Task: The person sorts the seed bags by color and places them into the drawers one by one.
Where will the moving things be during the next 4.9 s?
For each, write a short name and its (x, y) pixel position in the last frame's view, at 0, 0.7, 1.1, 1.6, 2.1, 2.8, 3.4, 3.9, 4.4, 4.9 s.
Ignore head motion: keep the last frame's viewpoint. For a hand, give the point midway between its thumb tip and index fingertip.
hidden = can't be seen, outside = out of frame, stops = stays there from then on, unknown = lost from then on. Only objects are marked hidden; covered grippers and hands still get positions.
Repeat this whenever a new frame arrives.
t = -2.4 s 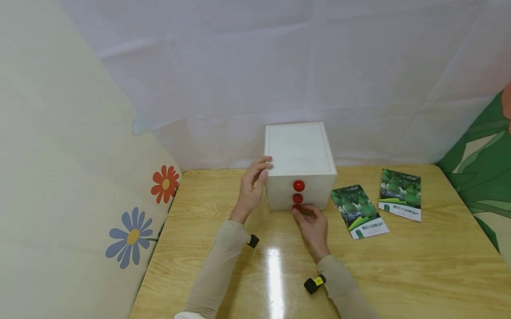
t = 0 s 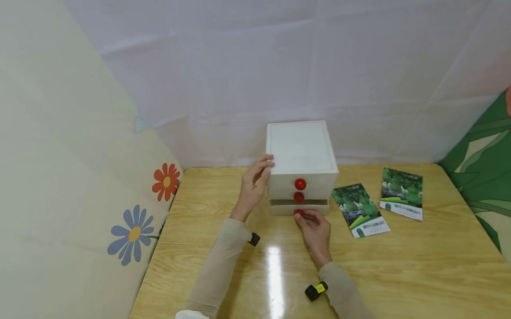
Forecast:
white bottom drawer with red knob: (299, 206) (299, 207) (299, 209) (299, 211) (299, 214) (298, 214) (299, 215) (300, 219) (300, 221) (300, 224)
right hand: (302, 215) (303, 219) (303, 224) (304, 228) (304, 234) (301, 233) (303, 237) (305, 244) (305, 247) (306, 253)

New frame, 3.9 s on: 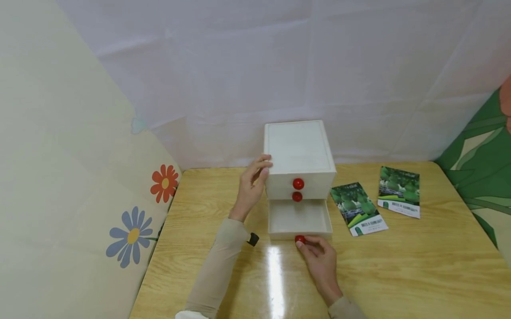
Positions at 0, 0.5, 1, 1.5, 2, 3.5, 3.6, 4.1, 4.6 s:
left hand: (271, 167) (271, 167) (272, 167) (272, 167) (271, 168) (268, 194) (271, 197) (291, 212) (304, 218)
right hand: (303, 244) (304, 247) (305, 252) (305, 258) (304, 263) (330, 258) (334, 255) (347, 243) (354, 230)

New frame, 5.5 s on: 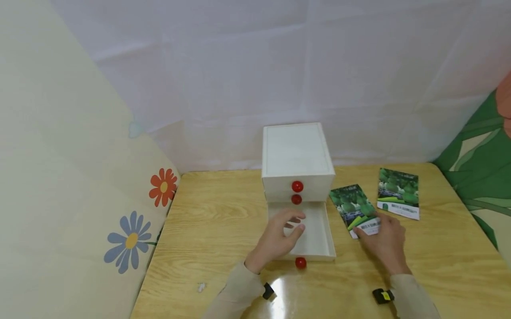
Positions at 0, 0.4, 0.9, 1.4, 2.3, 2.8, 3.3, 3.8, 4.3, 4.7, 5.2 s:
green seed bag: (356, 211) (356, 209) (358, 210) (361, 213) (381, 223) (387, 231) (390, 238) (392, 232) (391, 226) (391, 229) (382, 231)
left hand: (308, 224) (316, 227) (334, 231) (351, 220) (359, 201) (360, 208) (363, 216) (362, 214) (360, 213) (359, 217) (348, 226)
right hand: (371, 222) (373, 222) (377, 221) (391, 219) (416, 227) (425, 233) (428, 235) (433, 233) (426, 238) (429, 235) (422, 232)

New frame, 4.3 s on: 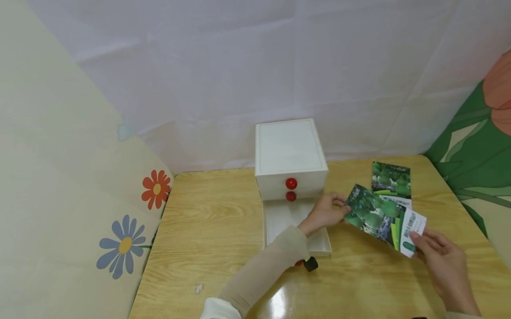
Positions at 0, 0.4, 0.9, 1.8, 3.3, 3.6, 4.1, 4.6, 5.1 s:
green seed bag: (385, 220) (385, 223) (376, 225) (357, 227) (329, 227) (324, 227) (318, 228) (310, 227) (303, 227)
left hand: (355, 208) (354, 212) (343, 221) (325, 227) (301, 229) (297, 229) (291, 230) (283, 231) (276, 232)
right hand: (419, 231) (422, 227) (415, 225) (392, 225) (361, 223) (356, 222) (349, 224) (343, 222) (337, 230)

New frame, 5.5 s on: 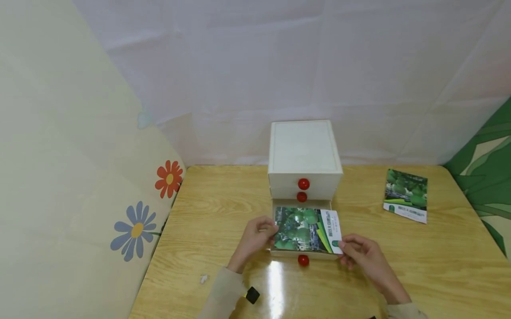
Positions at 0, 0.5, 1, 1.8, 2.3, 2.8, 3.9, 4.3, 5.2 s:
green seed bag: (307, 229) (305, 226) (304, 221) (303, 213) (303, 211) (303, 209) (302, 216) stops
left hand: (280, 231) (279, 234) (277, 235) (277, 227) (276, 222) (278, 218) (279, 222) (282, 219) (294, 223)
right hand: (343, 245) (340, 238) (337, 231) (334, 226) (333, 224) (333, 219) (334, 220) (345, 211) (397, 203)

